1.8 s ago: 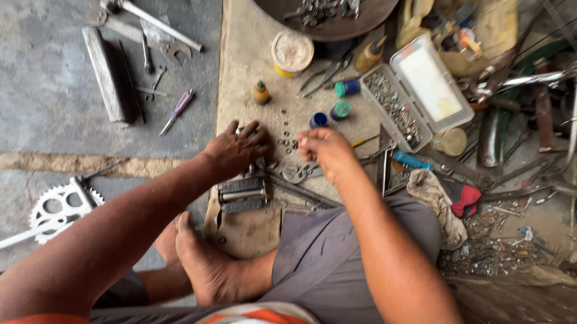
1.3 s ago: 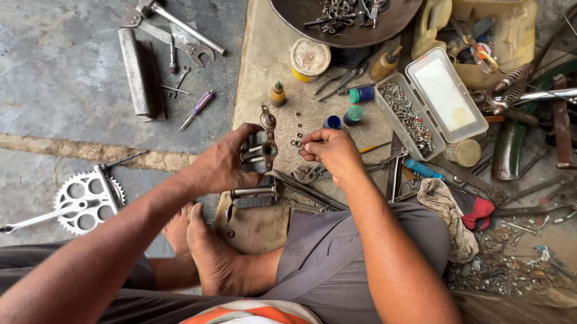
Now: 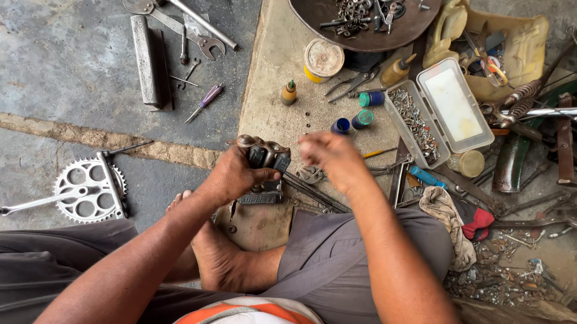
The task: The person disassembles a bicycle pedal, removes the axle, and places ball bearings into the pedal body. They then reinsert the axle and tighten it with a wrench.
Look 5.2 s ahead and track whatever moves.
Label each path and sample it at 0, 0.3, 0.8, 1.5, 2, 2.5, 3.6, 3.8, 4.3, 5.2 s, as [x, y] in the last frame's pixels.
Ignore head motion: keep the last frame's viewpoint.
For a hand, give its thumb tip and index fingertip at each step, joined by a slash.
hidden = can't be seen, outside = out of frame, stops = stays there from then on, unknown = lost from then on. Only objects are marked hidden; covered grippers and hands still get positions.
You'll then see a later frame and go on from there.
left hand: [278, 177]/[269, 158] [269, 177]/[262, 159] [259, 167]/[263, 157] [264, 164]/[264, 156] [267, 171]/[262, 159] [263, 177]/[258, 162] [265, 183]/[262, 166] [266, 182]/[263, 167] [266, 179]/[264, 168] [268, 184]/[265, 168]
right hand: [304, 150]/[301, 148] [306, 163]/[302, 160] [289, 157]/[281, 152] [290, 156]/[281, 150] [289, 157]/[280, 152] [288, 157]/[279, 153] [281, 167]/[280, 158] [281, 168]/[280, 160] [282, 172]/[279, 163] [284, 173]/[280, 165]

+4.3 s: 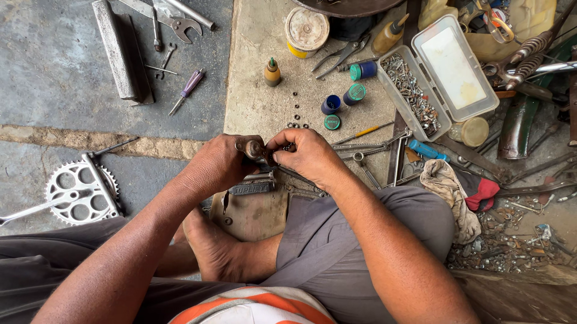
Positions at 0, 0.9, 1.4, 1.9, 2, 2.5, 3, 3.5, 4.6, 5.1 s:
black bicycle pedal: [252, 152] [255, 155] [245, 165] [245, 168] [245, 168] [242, 175] [239, 179] [240, 181] [241, 176] [250, 176]
left hand: [259, 168]/[255, 156] [261, 173]/[256, 156] [255, 164]/[257, 150] [259, 166]/[258, 155] [258, 166]/[258, 155] [255, 168]/[256, 151] [251, 163]/[261, 157] [252, 165]/[263, 162] [256, 166]/[260, 166] [253, 140]/[269, 155]
right hand: [274, 159]/[270, 149] [276, 160]/[272, 151] [276, 150]/[268, 145] [274, 155]/[266, 150] [273, 154]/[265, 149] [270, 157]/[261, 153] [271, 157]/[261, 155] [267, 162]/[261, 158] [265, 169]/[267, 159] [271, 159]/[270, 155]

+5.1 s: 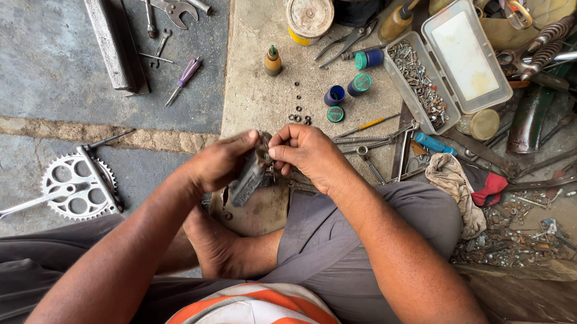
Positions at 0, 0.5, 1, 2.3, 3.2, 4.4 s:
black bicycle pedal: [250, 170] [250, 167] [253, 153] [256, 154] [257, 158] [247, 172]
left hand: [252, 132]/[269, 149] [243, 140]/[277, 157] [263, 165]/[264, 142] [263, 169]/[258, 150] [262, 173]/[265, 153] [258, 181]/[259, 156]
right hand: [271, 152]/[271, 148] [286, 135]/[284, 136] [282, 141]/[272, 138] [280, 145]/[270, 142] [272, 157]/[271, 146] [277, 150]/[266, 147]

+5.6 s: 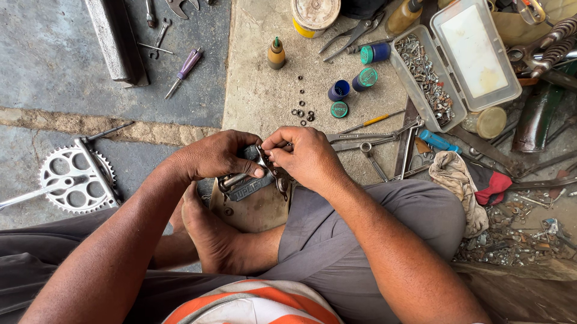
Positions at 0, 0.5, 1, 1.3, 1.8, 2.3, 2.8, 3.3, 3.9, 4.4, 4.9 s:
black bicycle pedal: [250, 172] [255, 166] [260, 161] [261, 162] [261, 161] [260, 161] [260, 159] [259, 146] [242, 133] [242, 121] [257, 112]
bunch of small steel ball bearings: hidden [288, 149] [290, 145] [289, 145] [287, 146] [285, 147] [303, 133] [321, 118] [317, 119] [329, 115] [315, 115]
left hand: [263, 177]/[265, 157] [261, 181]/[264, 159] [259, 176]/[268, 157] [262, 176]/[268, 158] [262, 176]/[267, 158] [261, 176]/[268, 158] [259, 174]/[266, 155] [258, 150]/[262, 137] [227, 113]/[238, 121] [238, 105]/[237, 103] [256, 110]/[228, 100]
right hand: [271, 151]/[268, 146] [266, 160]/[268, 151] [270, 160]/[266, 149] [269, 160]/[267, 150] [269, 160]/[267, 149] [265, 162]/[267, 150] [272, 146]/[269, 143] [319, 102]/[310, 108] [319, 103]/[307, 108] [331, 94]/[320, 99] [331, 88]/[307, 101]

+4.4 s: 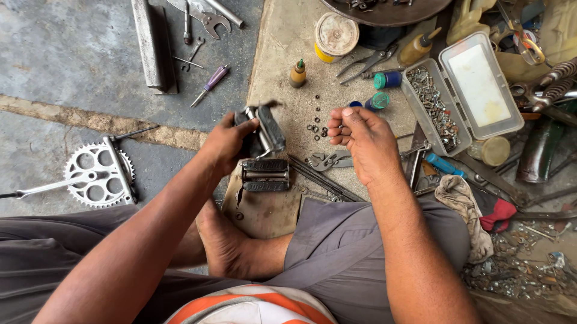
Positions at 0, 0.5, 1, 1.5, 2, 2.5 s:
black bicycle pedal: [261, 131] [276, 124] stops
black bicycle pedal: [265, 175] [265, 175] [274, 172] [256, 167] [265, 148] [270, 146]
bunch of small steel ball bearings: [342, 131] [329, 131] hidden hidden hidden hidden
left hand: [257, 117]/[256, 116] [273, 123]/[247, 113] [270, 183]/[275, 147] [266, 184]/[269, 133] [264, 169]/[271, 122] [269, 169]/[274, 122]
right hand: [345, 112]/[334, 116] [345, 107]/[322, 118] [319, 139]/[315, 134] [307, 151]/[301, 147] [296, 147]/[288, 142] [298, 148]/[290, 142]

